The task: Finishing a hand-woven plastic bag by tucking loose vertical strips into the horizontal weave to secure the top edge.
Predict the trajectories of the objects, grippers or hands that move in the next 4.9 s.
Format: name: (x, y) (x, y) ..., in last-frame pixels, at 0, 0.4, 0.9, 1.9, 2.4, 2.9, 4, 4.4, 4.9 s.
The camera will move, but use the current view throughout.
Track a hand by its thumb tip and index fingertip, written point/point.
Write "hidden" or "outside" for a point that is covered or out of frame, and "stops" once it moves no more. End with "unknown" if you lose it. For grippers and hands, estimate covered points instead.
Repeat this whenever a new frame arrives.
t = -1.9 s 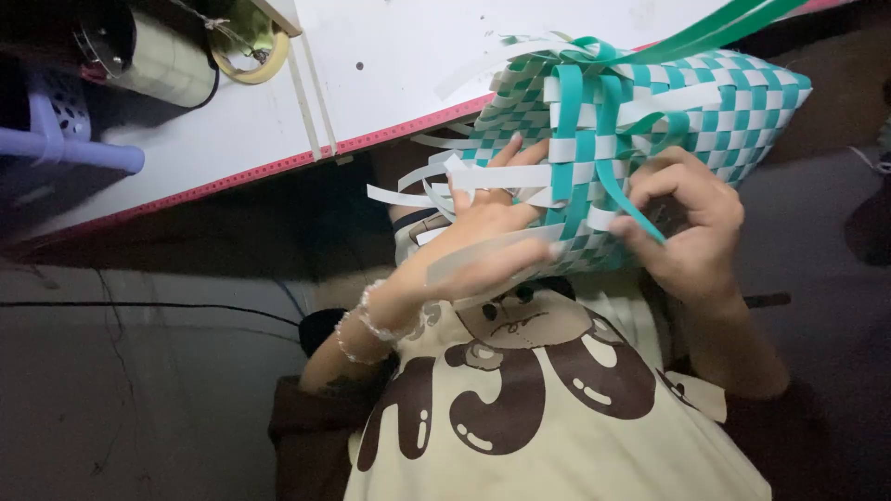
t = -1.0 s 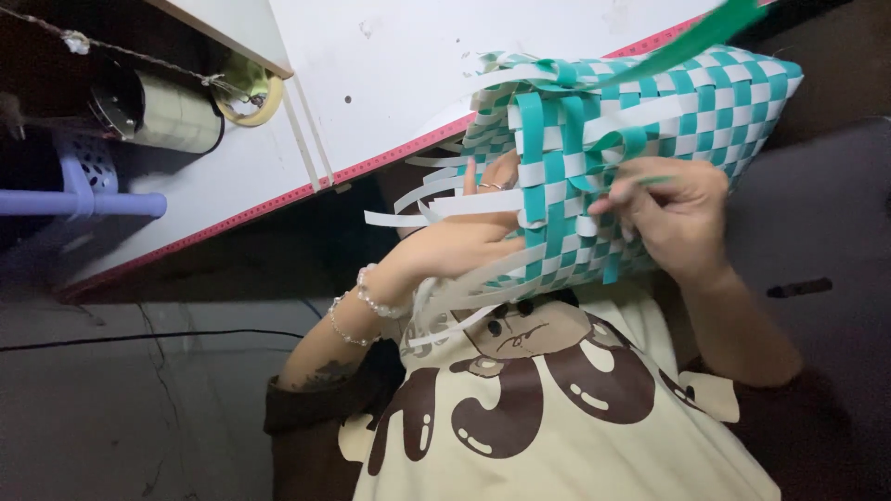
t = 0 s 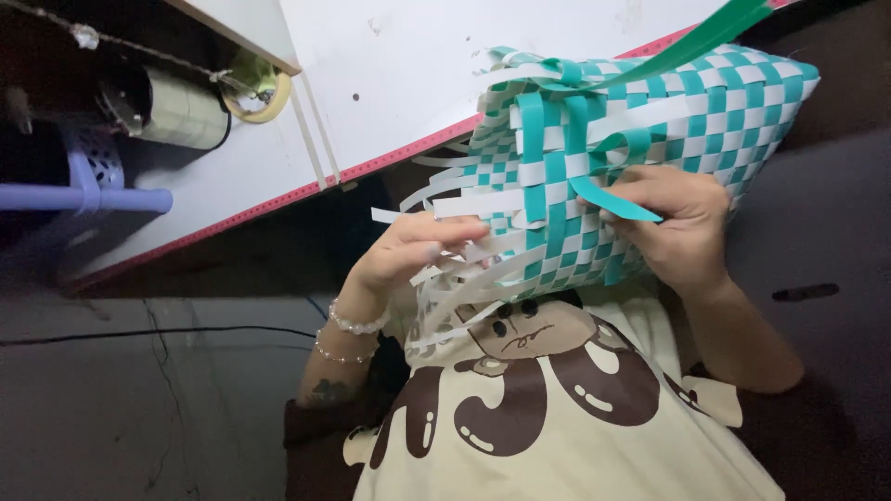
teal and white woven plastic bag: (633, 160) (635, 160) (637, 160) (635, 162) (627, 157) (614, 157) (618, 156) (621, 155) (631, 150)
left hand: (433, 250)/(476, 231) (505, 242)/(522, 221) (552, 231)/(556, 209) (541, 247)/(538, 196) (544, 249)/(525, 205) (537, 244)/(540, 248) (536, 251)/(547, 243) (532, 233)/(550, 217) (522, 210)/(519, 194)
right hand: (602, 200)/(593, 208) (596, 203)/(595, 206) (595, 197)/(580, 196) (571, 221)/(578, 237) (601, 249)/(600, 261) (591, 274)/(579, 240) (577, 240)/(590, 231) (560, 238)/(552, 221) (553, 215)/(591, 218)

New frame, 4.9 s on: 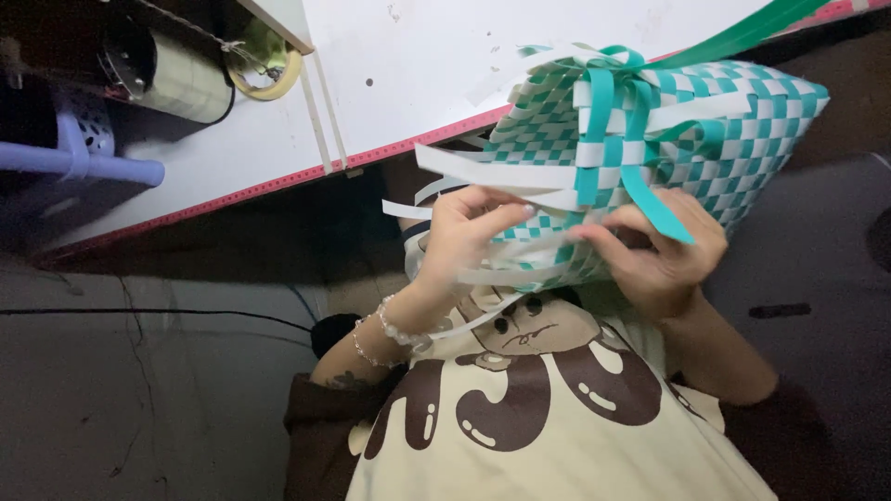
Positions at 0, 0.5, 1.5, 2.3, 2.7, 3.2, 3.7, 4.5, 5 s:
teal and white woven plastic bag: (649, 159) (650, 163) (658, 163) (663, 168) (661, 168) (644, 175) (650, 178) (643, 178) (634, 180)
left hand: (536, 211)/(533, 195) (442, 238)/(428, 250) (500, 280)/(524, 181) (545, 245)/(555, 244) (528, 242)/(491, 240) (524, 260)/(524, 279) (551, 243)/(552, 253) (520, 232)/(524, 257) (534, 232)/(482, 253)
right hand: (567, 218)/(604, 224) (586, 256)/(584, 245) (631, 203)/(639, 198) (619, 163)/(616, 168) (607, 225)/(616, 234) (586, 245)/(590, 223) (598, 337)/(595, 323) (548, 314)/(568, 307) (598, 242)/(599, 223)

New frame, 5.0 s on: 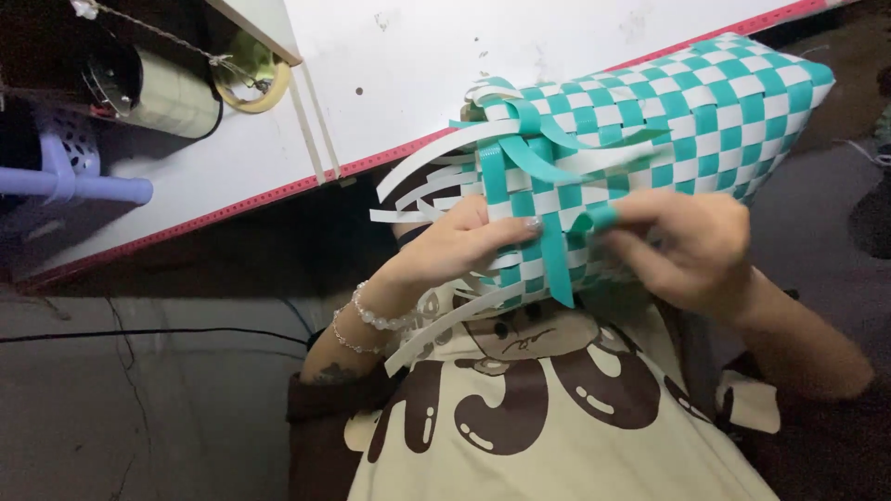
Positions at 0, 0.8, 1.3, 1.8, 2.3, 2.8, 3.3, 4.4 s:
left hand: (538, 226)/(488, 249) (525, 229)/(530, 248) (534, 239)/(487, 263) (527, 233)/(489, 256) (524, 232)/(494, 249) (524, 237)/(497, 258) (531, 238)/(492, 262) (508, 210)/(529, 197)
right hand: (601, 233)/(601, 214) (606, 221)/(613, 222) (607, 241)/(604, 231) (590, 254)/(593, 250) (579, 237)/(588, 238) (588, 241)/(594, 244) (595, 257)/(603, 255) (564, 300)/(564, 286)

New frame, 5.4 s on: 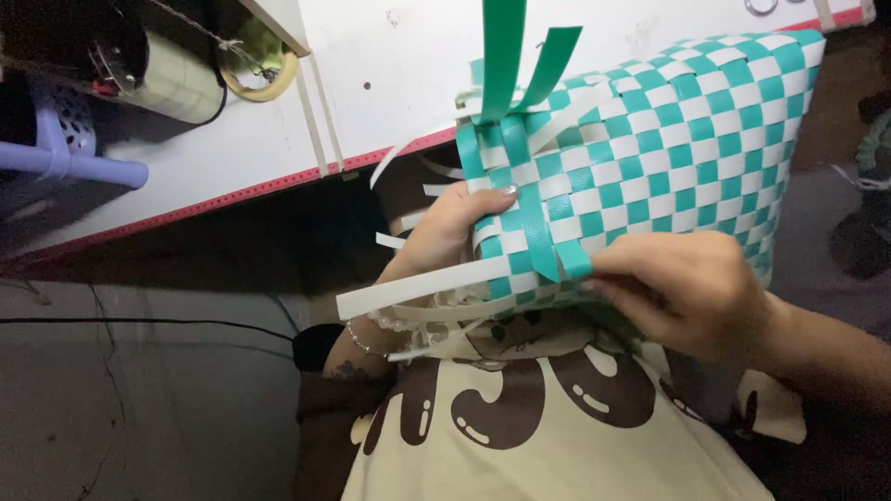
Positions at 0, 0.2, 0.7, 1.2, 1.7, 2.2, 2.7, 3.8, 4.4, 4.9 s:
teal and white woven plastic bag: (640, 174) (639, 176) (641, 176) (641, 177) (643, 176) (644, 177) (643, 173) (642, 175) (630, 186) (621, 174)
left hand: (512, 194)/(533, 196) (517, 196)/(540, 192) (515, 198)/(541, 191) (516, 202)/(539, 203) (519, 201)/(541, 205) (520, 199)/(542, 190) (524, 204)/(544, 200) (518, 212)/(515, 229) (540, 258)/(548, 228) (535, 261)/(548, 231)
right hand: (595, 290)/(591, 264) (584, 259)/(592, 249) (580, 258)/(586, 255) (586, 296)/(592, 266) (587, 239)/(596, 251) (582, 245)/(581, 261) (583, 265)/(592, 255) (579, 374)/(566, 337) (589, 193)/(616, 146) (604, 193)/(624, 185)

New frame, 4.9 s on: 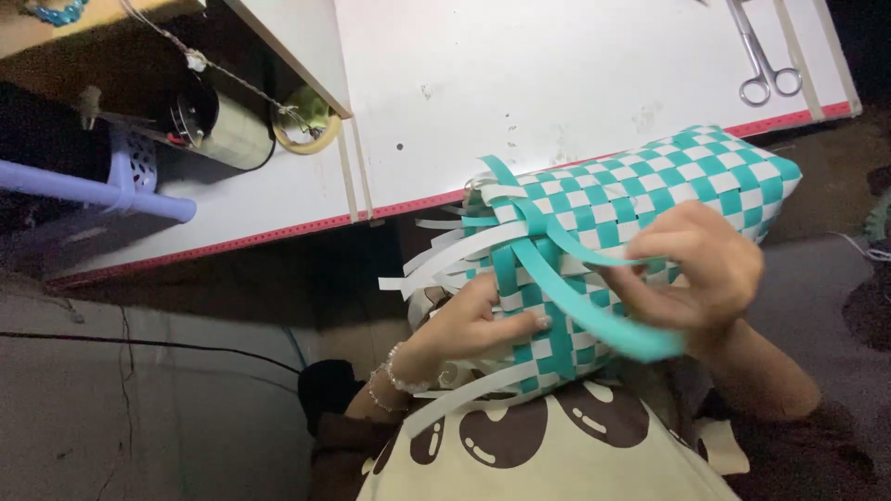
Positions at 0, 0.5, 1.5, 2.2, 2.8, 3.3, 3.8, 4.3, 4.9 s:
teal and white woven plastic bag: (624, 245) (630, 253) (638, 249) (641, 247) (626, 255) (631, 253) (635, 252) (634, 250) (644, 250)
left hand: (543, 317)/(557, 289) (513, 288)/(529, 254) (542, 266)/(551, 251) (543, 224)/(548, 223) (525, 196)/(549, 201) (515, 212)/(547, 229) (554, 251)/(563, 240) (557, 258)/(541, 202) (553, 259)/(551, 205)
right hand: (608, 260)/(625, 256) (580, 282)/(562, 259) (630, 241)/(627, 231) (612, 254)/(629, 251) (607, 253)/(625, 253) (627, 222)/(645, 213) (606, 227)/(605, 196) (607, 222)/(593, 212) (597, 258)/(574, 255)

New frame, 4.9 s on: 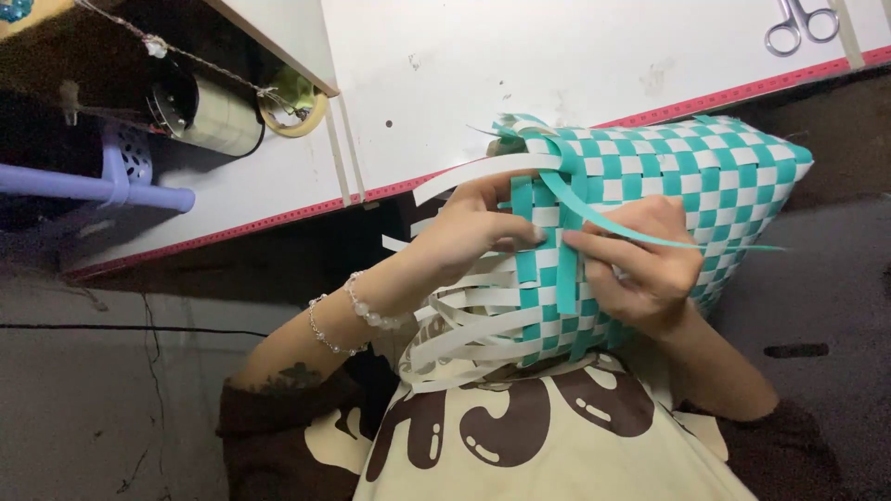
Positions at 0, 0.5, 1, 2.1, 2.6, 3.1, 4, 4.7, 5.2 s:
teal and white woven plastic bag: (643, 228) (655, 235) (629, 274) (602, 250) (610, 237) (608, 239) (605, 240) (605, 235) (603, 226)
left hand: (545, 240)/(546, 180) (534, 267)/(550, 218) (487, 338)/(501, 311) (515, 282)/(531, 256) (523, 284)/(530, 261) (521, 291)/(534, 255) (530, 300)/(533, 279) (527, 293)/(525, 272) (518, 273)/(525, 247)
right hand: (590, 240)/(565, 237) (688, 277)/(592, 303) (573, 425)/(573, 427) (571, 217)/(578, 221) (582, 242)/(587, 243) (590, 252)/(598, 242) (576, 249)/(637, 251) (555, 266)/(599, 275) (541, 287)/(551, 263)

